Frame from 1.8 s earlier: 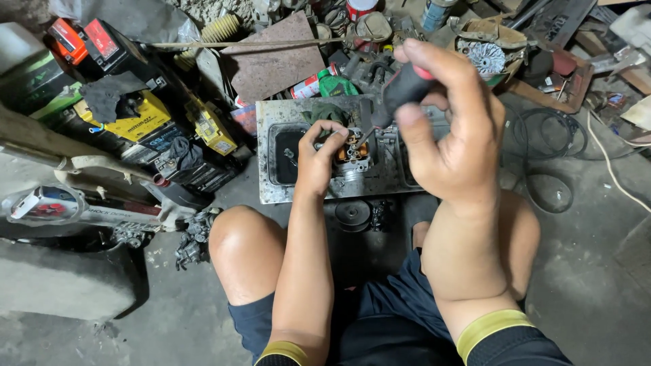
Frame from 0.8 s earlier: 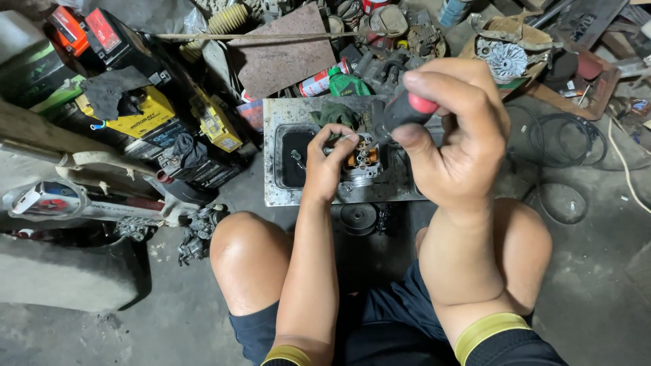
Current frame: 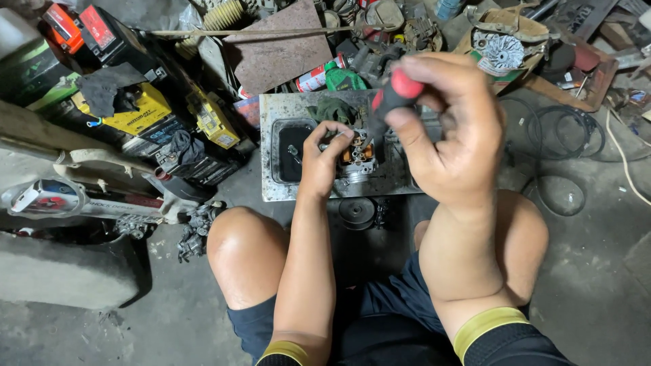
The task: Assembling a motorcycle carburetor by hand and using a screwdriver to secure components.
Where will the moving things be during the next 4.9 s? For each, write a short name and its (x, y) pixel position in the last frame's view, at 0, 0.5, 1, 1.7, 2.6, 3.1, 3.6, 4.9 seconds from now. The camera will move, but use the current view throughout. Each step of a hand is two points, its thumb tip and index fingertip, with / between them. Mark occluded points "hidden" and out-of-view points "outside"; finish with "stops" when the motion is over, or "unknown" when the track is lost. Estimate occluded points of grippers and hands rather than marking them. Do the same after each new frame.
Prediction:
red and black screwdriver: (390, 102) (387, 109) (383, 113) (391, 104) (386, 106) (381, 113) (388, 115) (397, 105)
right hand: (396, 112)/(411, 67) (406, 116)/(403, 74) (387, 150)/(407, 80) (395, 117)/(420, 60) (411, 117)/(407, 73) (406, 124)/(411, 82) (419, 119)/(401, 78) (410, 120)/(431, 61)

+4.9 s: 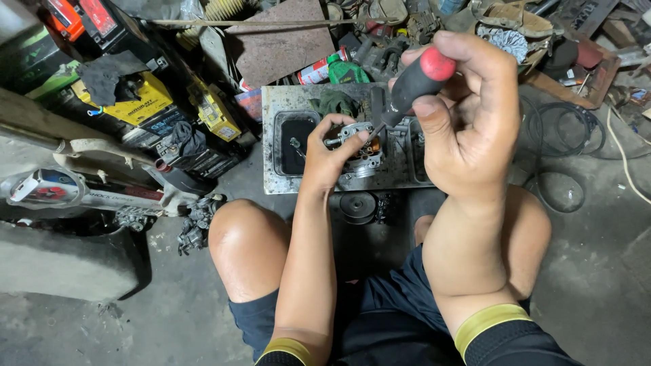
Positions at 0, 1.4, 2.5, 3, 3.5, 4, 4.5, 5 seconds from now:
red and black screwdriver: (410, 89) (417, 94) (421, 100) (408, 93) (417, 93) (418, 102) (411, 104) (409, 105)
right hand: (423, 105)/(445, 45) (411, 112)/(441, 56) (416, 115)/(469, 67) (433, 96)/(435, 57) (420, 103)/(444, 56) (400, 121)/(457, 66) (414, 120)/(447, 75) (442, 112)/(446, 78)

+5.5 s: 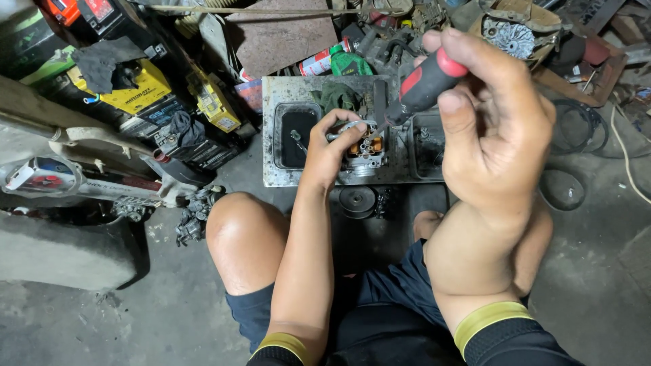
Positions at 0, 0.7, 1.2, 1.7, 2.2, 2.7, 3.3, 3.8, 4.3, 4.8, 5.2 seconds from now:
red and black screwdriver: (421, 88) (420, 113) (419, 101) (422, 91) (423, 96) (421, 93) (421, 91) (425, 107) (423, 100) (430, 86) (431, 85)
right hand: (447, 96)/(453, 42) (430, 129)/(469, 92) (438, 112)/(443, 52) (464, 95)/(452, 46) (474, 103)/(453, 46) (456, 103)/(459, 72) (438, 101)/(448, 56) (410, 138)/(472, 72) (404, 130)/(443, 67) (394, 113)/(460, 26) (399, 108)/(461, 32)

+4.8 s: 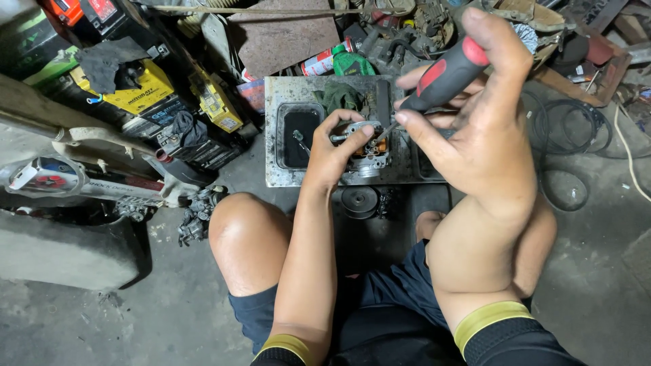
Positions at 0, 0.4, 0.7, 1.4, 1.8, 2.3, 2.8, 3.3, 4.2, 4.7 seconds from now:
red and black screwdriver: (435, 86) (437, 86) (438, 86) (431, 91) (423, 91) (421, 100) (424, 99) (427, 94) (433, 91) (432, 91)
left hand: (370, 128)/(363, 124) (371, 130)/(362, 123) (371, 131)/(362, 122) (372, 131)/(365, 124) (366, 129)/(361, 127) (365, 128)/(360, 128) (366, 128)/(361, 130) (362, 127)/(357, 127) (363, 124)/(357, 129) (361, 123)/(351, 131)
right hand: (399, 113)/(467, 26) (403, 109)/(467, 32) (402, 109)/(469, 31) (395, 122)/(454, 43) (438, 112)/(456, 24) (415, 118)/(446, 66) (416, 118)/(439, 64) (436, 111)/(458, 54) (413, 116)/(469, 52) (412, 113)/(467, 52)

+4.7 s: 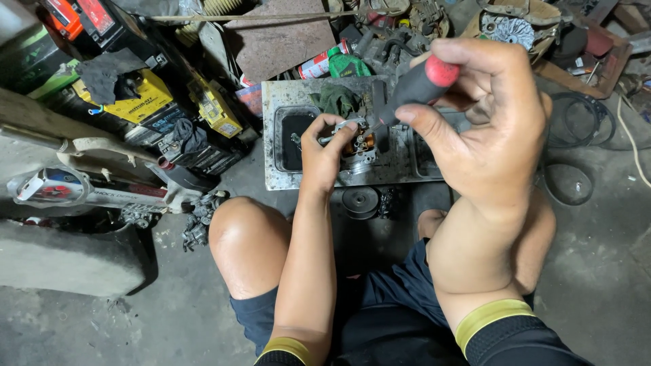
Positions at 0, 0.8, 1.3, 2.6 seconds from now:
red and black screwdriver: (414, 90) (403, 103) (401, 96) (411, 84)
metal carburetor with orange float: (354, 145) (341, 139) (340, 137) (336, 135)
left hand: (354, 124)/(345, 132) (335, 120)/(326, 128) (329, 118)/(324, 128) (323, 117)/(316, 127)
right hand: (396, 112)/(446, 51) (399, 132)/(448, 71) (391, 121)/(439, 63) (366, 109)/(378, 70)

